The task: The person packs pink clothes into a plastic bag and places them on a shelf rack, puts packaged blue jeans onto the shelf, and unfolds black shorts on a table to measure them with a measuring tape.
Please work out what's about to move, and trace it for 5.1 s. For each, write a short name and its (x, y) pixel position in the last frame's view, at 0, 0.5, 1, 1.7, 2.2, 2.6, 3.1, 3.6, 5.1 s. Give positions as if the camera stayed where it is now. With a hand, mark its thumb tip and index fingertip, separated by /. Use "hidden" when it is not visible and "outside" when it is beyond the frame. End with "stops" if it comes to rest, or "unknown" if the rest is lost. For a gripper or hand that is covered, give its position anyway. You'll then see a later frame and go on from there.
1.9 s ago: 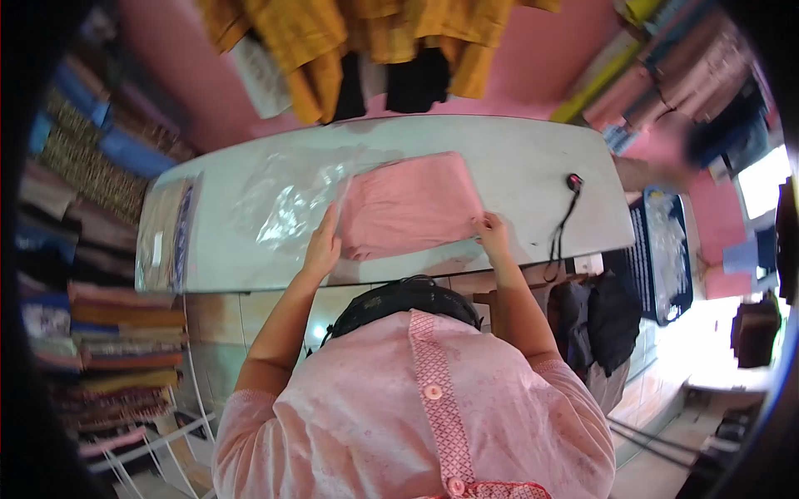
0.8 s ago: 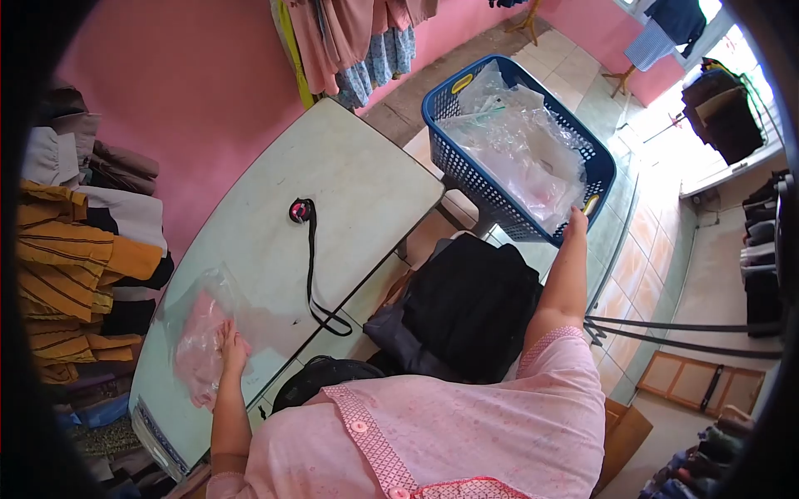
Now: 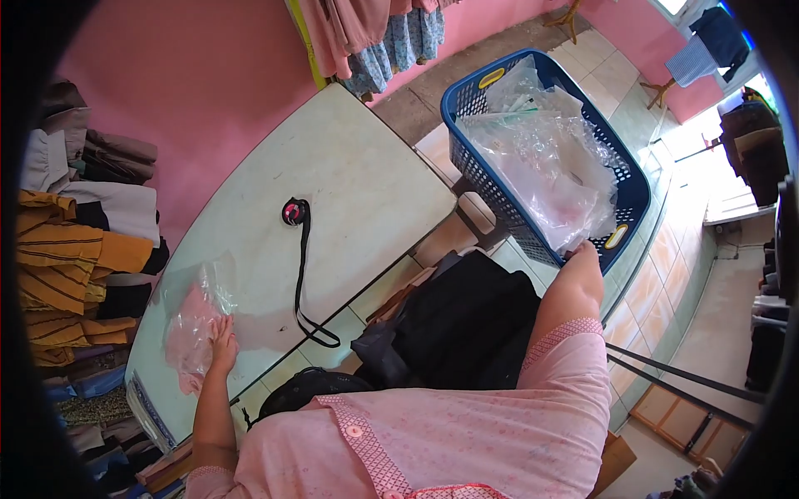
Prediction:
clear plastic garment bag: (198, 311) (200, 306) (228, 273) (228, 277) (232, 268) (234, 266) (237, 264) (228, 270) (187, 351)
crumpled clear plastic bag: (544, 165) (543, 156) (543, 168) (543, 171) (546, 154) (533, 140) (609, 84) (567, 80) (441, 130)
left hand: (231, 336)/(230, 318) (222, 327)/(224, 307) (253, 312)/(257, 290) (256, 318)/(261, 297) (259, 319)/(265, 295) unknown
right hand: (561, 230)/(560, 233) (584, 217)/(586, 218) (621, 205)/(625, 202) (576, 235)/(584, 220) (606, 193)/(605, 190) (583, 149)/(584, 148) (647, 146)/(656, 143) (622, 161)/(619, 146) (516, 147)/(531, 127)

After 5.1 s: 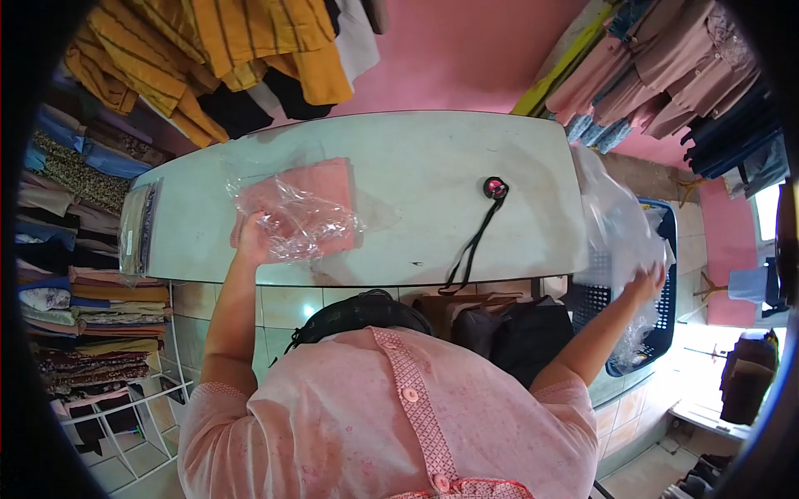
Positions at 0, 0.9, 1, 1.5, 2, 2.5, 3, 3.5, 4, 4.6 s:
folded pink pants: (297, 210) (297, 210) (297, 210) (297, 210) (280, 219) (257, 223) (324, 215) (354, 199) stops
clear plastic garment bag: (293, 212) (305, 226) (297, 224) (246, 224) (215, 192) (219, 209) (218, 213) (231, 210) (224, 205) (229, 218)
crumpled clear plastic bag: (621, 225) (646, 266) stops
left hand: (260, 210)/(268, 205) (253, 228)/(262, 220) (253, 225)/(261, 217) (233, 212)/(238, 202) (166, 222)/(155, 213) (198, 248)/(201, 230) (194, 251)/(198, 232) (204, 245)/(209, 226) (195, 225)/(198, 231) (199, 243)/(200, 247)
right hand: (646, 266)/(659, 261) (630, 307)/(630, 310) (637, 291)/(648, 294) (364, 212)/(359, 195) (259, 218)/(256, 210) (249, 235)/(247, 224) (359, 214)/(386, 204) (252, 227)/(248, 199) stops

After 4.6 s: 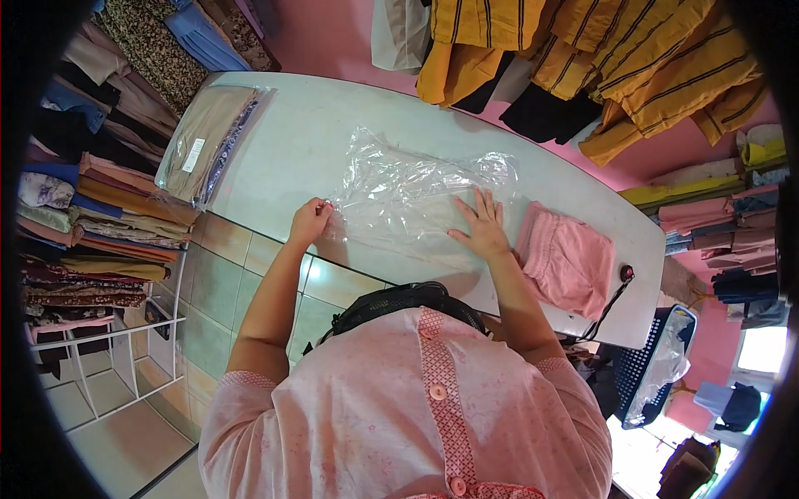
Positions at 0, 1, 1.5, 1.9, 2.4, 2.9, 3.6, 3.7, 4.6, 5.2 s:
left hand: (330, 206)/(325, 209) (342, 138)/(342, 135) (369, 201)/(356, 170) (362, 203)/(349, 174) (352, 228)/(337, 197) (362, 233)/(355, 201) (362, 231)/(355, 197) unknown
right hand: (452, 231)/(459, 197) (440, 255)/(444, 223) (451, 195)/(453, 169) (457, 194)/(462, 169) (445, 188)/(450, 162) (366, 216)/(350, 197) (355, 183)/(342, 160) (366, 159)/(359, 134) (400, 246)/(401, 213) (482, 285)/(496, 263)

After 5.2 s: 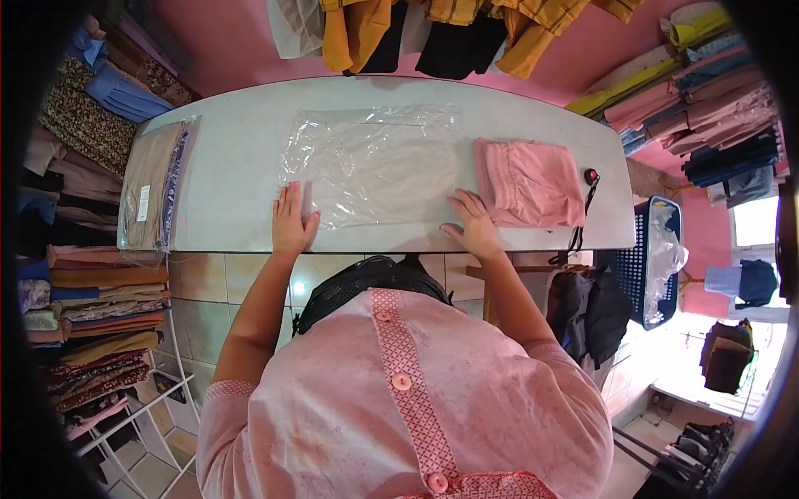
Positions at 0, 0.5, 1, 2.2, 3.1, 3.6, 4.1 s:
left hand: (315, 214)/(298, 184) (309, 231)/(295, 203) (289, 225)/(282, 206) (233, 170)/(239, 143) (276, 148)/(277, 153) (329, 215)/(307, 186) (329, 211)/(305, 180)
right hand: (448, 224)/(453, 198) (443, 215)/(452, 204) (447, 208)/(465, 189) (528, 154)/(515, 136) (466, 147)/(482, 126) (366, 201)/(355, 173) (401, 146)/(408, 117)

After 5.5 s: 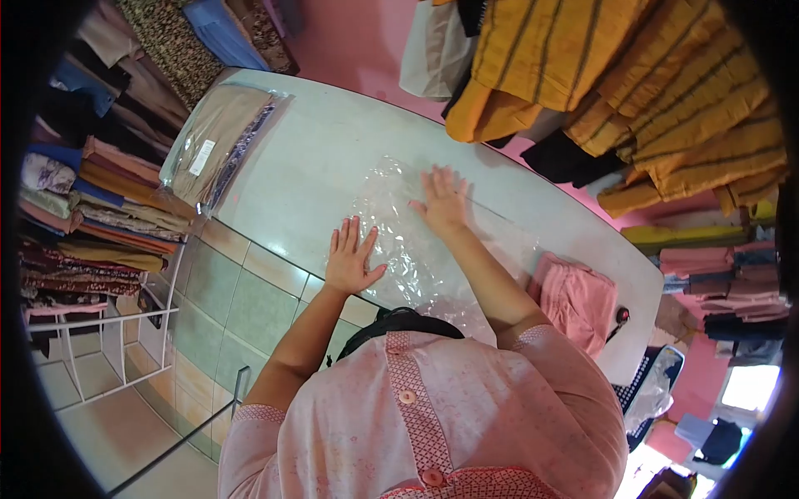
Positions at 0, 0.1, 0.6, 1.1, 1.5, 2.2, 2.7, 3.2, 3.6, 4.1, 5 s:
folded pink pants: (576, 301) (576, 301) (576, 301) (576, 301) (576, 301) (565, 291) (552, 282) (557, 287) (551, 286) (552, 286) (551, 296)
clear plastic garment bag: (439, 247) (439, 247) (439, 247) (439, 247) (432, 252) (426, 234) stops
left hand: (383, 267)/(374, 229) (383, 267)/(375, 228) (384, 268)/(376, 231) (372, 252)/(366, 220) (368, 269)/(366, 231) (431, 253)/(438, 228) (526, 308)/(509, 283) (541, 337)/(534, 312) (531, 325)/(519, 306) (526, 365)/(541, 345) (448, 295)/(456, 277)
right hand: (411, 202)/(424, 172) (411, 240)/(417, 206) (433, 309)/(439, 282) (484, 326)/(500, 307) (463, 332)/(475, 310) (535, 333)/(544, 317) (558, 328)/(561, 323) (562, 332)/(562, 319) (553, 328)/(554, 323) (542, 328)/(545, 329) (563, 350)/(573, 335)

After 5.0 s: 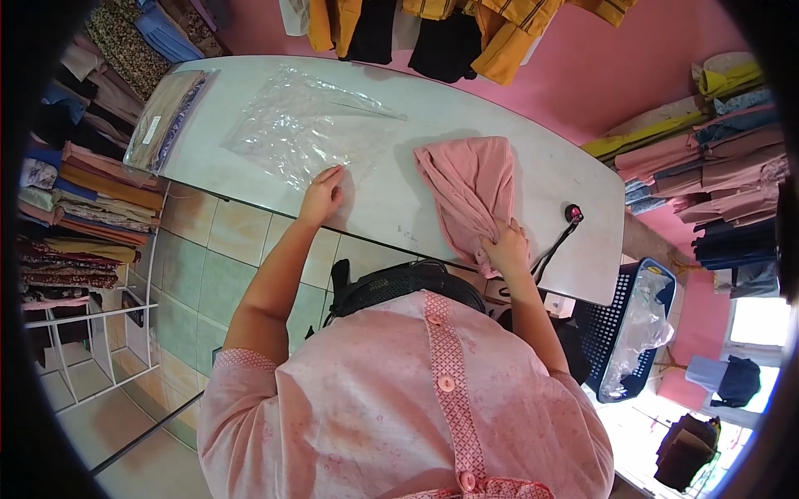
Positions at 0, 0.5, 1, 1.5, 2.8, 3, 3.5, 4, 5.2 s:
folded pink pants: (472, 195) (466, 186) (472, 182) (472, 184) (366, 161) (351, 151) (322, 144) (308, 149) (302, 152)
clear plastic garment bag: (312, 132) (312, 132) (312, 132) (312, 132) (297, 122) (295, 116) (277, 110) (274, 119) (289, 121)
left hand: (340, 191)/(343, 171) (424, 239)/(436, 230) (464, 234)/(465, 226) (362, 173)/(356, 145) (318, 179)/(321, 155) (317, 176)/(320, 150) (308, 194)/(272, 188) (314, 179)/(287, 164) (309, 193)/(308, 179)
right hand: (486, 239)/(496, 222) (485, 230)/(493, 209) (468, 242)/(488, 219) (480, 238)/(494, 216) (416, 202)/(412, 182) (392, 195)/(391, 176) (361, 186)/(364, 165) (352, 188)/(354, 165) (343, 200)/(342, 154)

